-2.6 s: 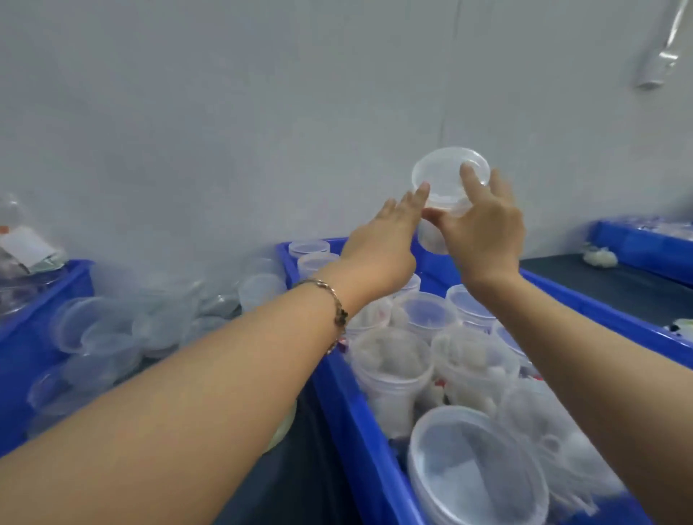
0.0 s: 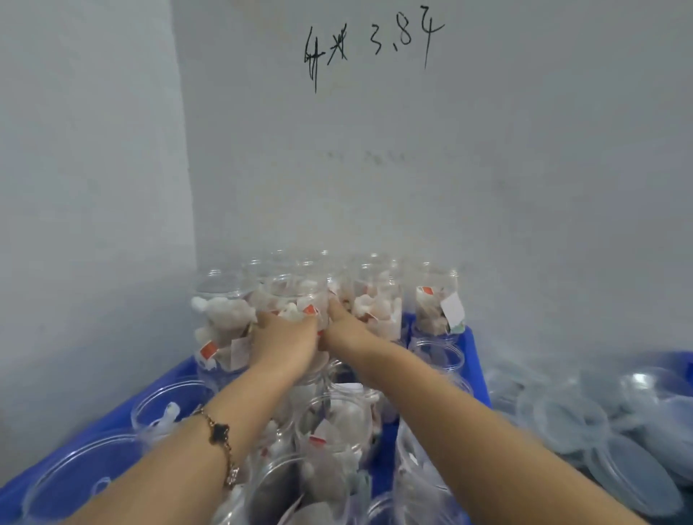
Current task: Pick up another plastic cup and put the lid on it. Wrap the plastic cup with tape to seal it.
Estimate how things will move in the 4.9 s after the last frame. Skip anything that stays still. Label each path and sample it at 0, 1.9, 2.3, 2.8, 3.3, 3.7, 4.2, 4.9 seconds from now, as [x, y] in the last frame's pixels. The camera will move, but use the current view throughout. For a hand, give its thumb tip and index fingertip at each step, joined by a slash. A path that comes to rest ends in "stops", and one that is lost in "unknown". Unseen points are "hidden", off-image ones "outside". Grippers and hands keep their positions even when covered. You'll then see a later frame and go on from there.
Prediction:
clear plastic cup of tea bags: [295, 308] outside outside outside outside outside outside outside
left hand: [307, 315]/[263, 314] outside outside outside outside outside outside outside
right hand: [320, 326]/[330, 294] [596, 519]/[603, 517] [655, 488]/[674, 476] outside outside/[580, 497] outside/[604, 488] outside outside

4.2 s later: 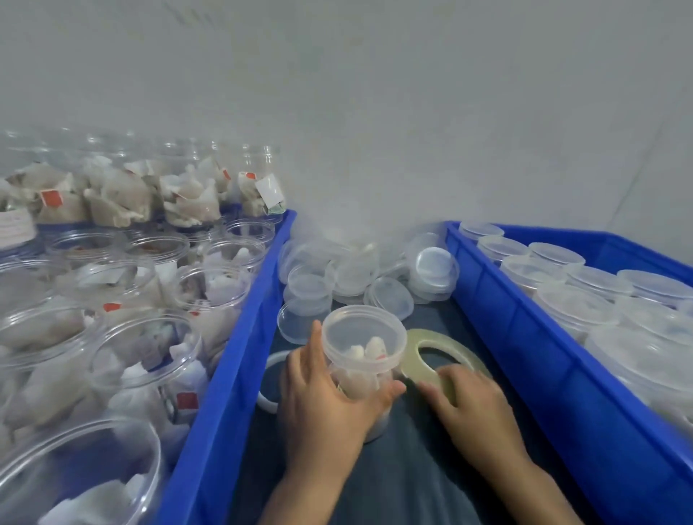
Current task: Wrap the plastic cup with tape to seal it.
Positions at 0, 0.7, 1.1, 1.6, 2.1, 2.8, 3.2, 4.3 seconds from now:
roll of yellowish clear tape: [442, 362] [443, 392] [440, 394] [440, 389] [449, 382] [466, 339] [470, 350] [455, 354]
left hand: [404, 392]/[318, 318] [441, 405]/[421, 391] [417, 393]/[415, 386] [402, 398]/[415, 415] [404, 395]/[409, 406] [335, 346]/[348, 364] [342, 355]/[346, 365] [330, 352]/[331, 364]
right hand: [417, 379]/[429, 380] [466, 370]/[464, 413] [464, 376]/[459, 414] [446, 380]/[440, 408] [468, 391]/[442, 371] [461, 348]/[482, 350] [466, 352]/[487, 352] [448, 356]/[468, 362]

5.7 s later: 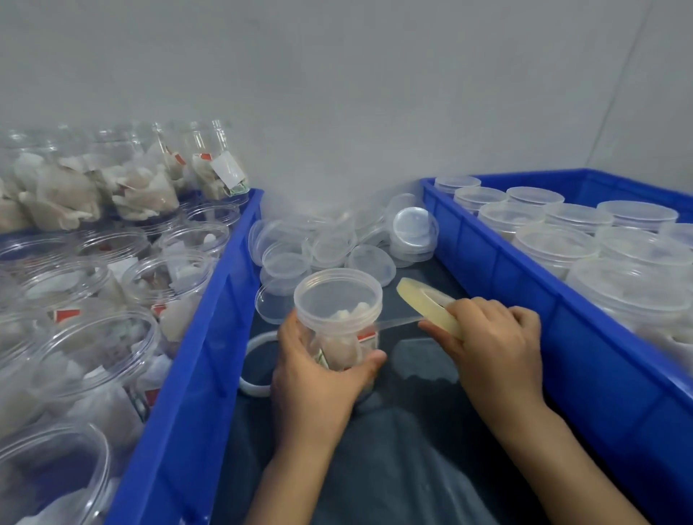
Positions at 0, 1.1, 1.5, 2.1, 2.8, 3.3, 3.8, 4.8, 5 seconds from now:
clear plastic cup of tea bags: [340, 338] [440, 399] [412, 391] [371, 367] [401, 380] [371, 369] [427, 392] [333, 368] [343, 377]
translucent round plastic lid: [338, 298] [435, 319] [408, 324] [359, 300] [395, 302] [367, 295] [429, 320] [320, 320] [332, 319]
roll of yellowish clear tape: [435, 308] [425, 296] [419, 302] [426, 315] [436, 301] [450, 292] [416, 299] [404, 308] [418, 305]
left hand: [390, 361]/[314, 306] [410, 367]/[419, 321] [372, 341]/[360, 318] [416, 374]/[336, 292] [440, 416]/[370, 296] [414, 392]/[336, 281] [469, 392]/[428, 305] [394, 358]/[297, 304] [401, 367]/[318, 306]
right hand: [423, 315]/[450, 325] [438, 325]/[451, 335] [433, 355]/[443, 350] [414, 313]/[417, 306] [439, 303]/[451, 318] [458, 300]/[471, 317] [424, 322]/[439, 331] [415, 351]/[399, 315] [435, 333]/[429, 315]

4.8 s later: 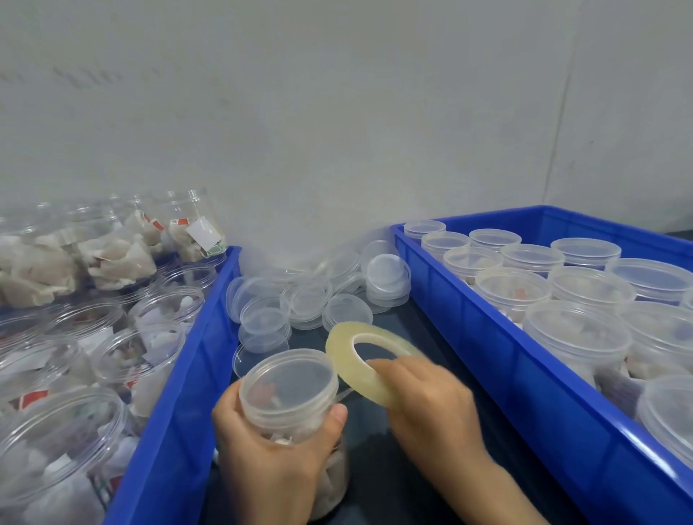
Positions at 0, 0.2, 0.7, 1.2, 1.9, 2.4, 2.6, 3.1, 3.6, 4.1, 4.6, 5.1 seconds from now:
clear plastic cup of tea bags: [300, 438] [309, 448] [357, 473] [349, 463] [320, 442] [324, 438] [337, 439] [339, 451] [332, 462] [369, 475] [346, 461] [348, 481]
translucent round plastic lid: [288, 386] [299, 385] [354, 401] [349, 390] [307, 402] [313, 380] [326, 372] [342, 385] [338, 396] [366, 409] [342, 384] hidden
roll of yellowish clear tape: [375, 363] [388, 359] [387, 359] [372, 370] [382, 387] [387, 372] [399, 361] [389, 371] [388, 397] [399, 357] [437, 366] [419, 369]
left hand: [360, 422]/[266, 371] [368, 430]/[285, 373] [385, 500]/[347, 383] [354, 432]/[303, 342] [371, 437]/[288, 392] [364, 386]/[279, 298] [397, 368]/[323, 311] [390, 393]/[365, 365] [382, 424]/[373, 382] [418, 455]/[417, 383] [383, 388]/[353, 326] [395, 406]/[377, 350]
right hand: [388, 406]/[369, 371] [407, 385]/[398, 368] [389, 407]/[394, 392] [381, 391]/[370, 332] [366, 411]/[372, 322] [359, 382]/[373, 321] [366, 373]/[391, 312] [355, 399]/[375, 331] [369, 439]/[356, 368] [386, 388]/[390, 321] [380, 403]/[402, 315] [367, 404]/[372, 339]

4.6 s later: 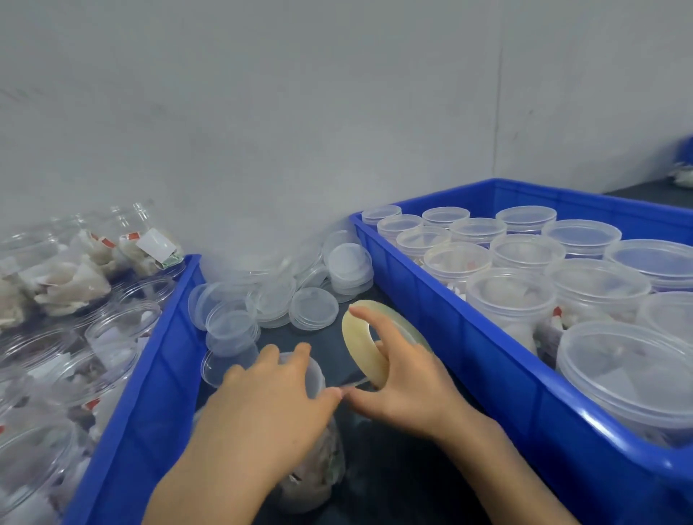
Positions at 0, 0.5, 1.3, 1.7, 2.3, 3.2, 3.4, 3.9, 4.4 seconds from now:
clear plastic cup of tea bags: [306, 446] [303, 463] [301, 477] [308, 476] [300, 456] [304, 464] [305, 467] [279, 433] [276, 430]
translucent round plastic lid: [298, 375] hidden hidden hidden [274, 358] hidden hidden [269, 385] [266, 383]
roll of yellowish clear tape: [383, 344] [369, 349] [361, 349] [348, 341] [334, 324] [383, 350] [381, 353] [379, 365] [379, 365]
left hand: [335, 373]/[306, 318] [341, 388]/[325, 338] [323, 381]/[314, 349] [318, 371]/[301, 337] [303, 357]/[288, 331] [313, 355]/[299, 347] [315, 321]/[289, 316] [228, 387]/[252, 373] [219, 397]/[240, 369]
right hand: [334, 387]/[347, 301] [320, 390]/[323, 328] [322, 383]/[325, 337] [313, 365]/[309, 339] [299, 337]/[307, 307] [328, 369]/[328, 362] [325, 371]/[332, 374] [324, 429]/[331, 342] [263, 449]/[288, 340]

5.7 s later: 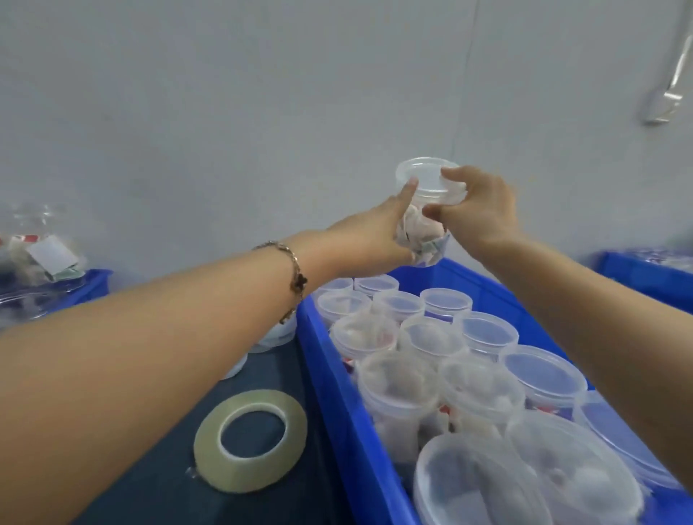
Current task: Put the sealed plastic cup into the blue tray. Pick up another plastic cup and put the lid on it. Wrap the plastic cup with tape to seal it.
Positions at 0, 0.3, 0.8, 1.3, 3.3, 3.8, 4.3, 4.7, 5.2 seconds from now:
clear plastic cup of tea bags: [427, 217] [425, 242] [427, 292] hidden hidden hidden hidden hidden hidden
translucent round plastic lid: [430, 176] [428, 212] [421, 279] hidden hidden hidden hidden hidden hidden
clear plastic cup of tea bags: outside outside outside outside [153, 415] [140, 429] [140, 430] [136, 432] [114, 438]
translucent round plastic lid: [63, 415] [63, 415] [63, 415] [63, 415] [63, 415] [63, 415] [112, 390] outside [79, 409]
left hand: [413, 251]/[411, 169] [404, 256]/[411, 217] [410, 287]/[413, 273] [293, 270]/[293, 249] [160, 413]/[107, 419] [178, 455]/[93, 423] [176, 456]/[92, 422] [172, 459]/[95, 426] [182, 445]/[60, 405]
right hand: [420, 205]/[441, 169] [423, 232]/[439, 207] [415, 273]/[433, 290] [309, 243]/[310, 233] [196, 394]/[180, 407] [146, 357]/[143, 366] [146, 361]/[148, 353] [46, 429]/[58, 396] [56, 476]/[143, 364]

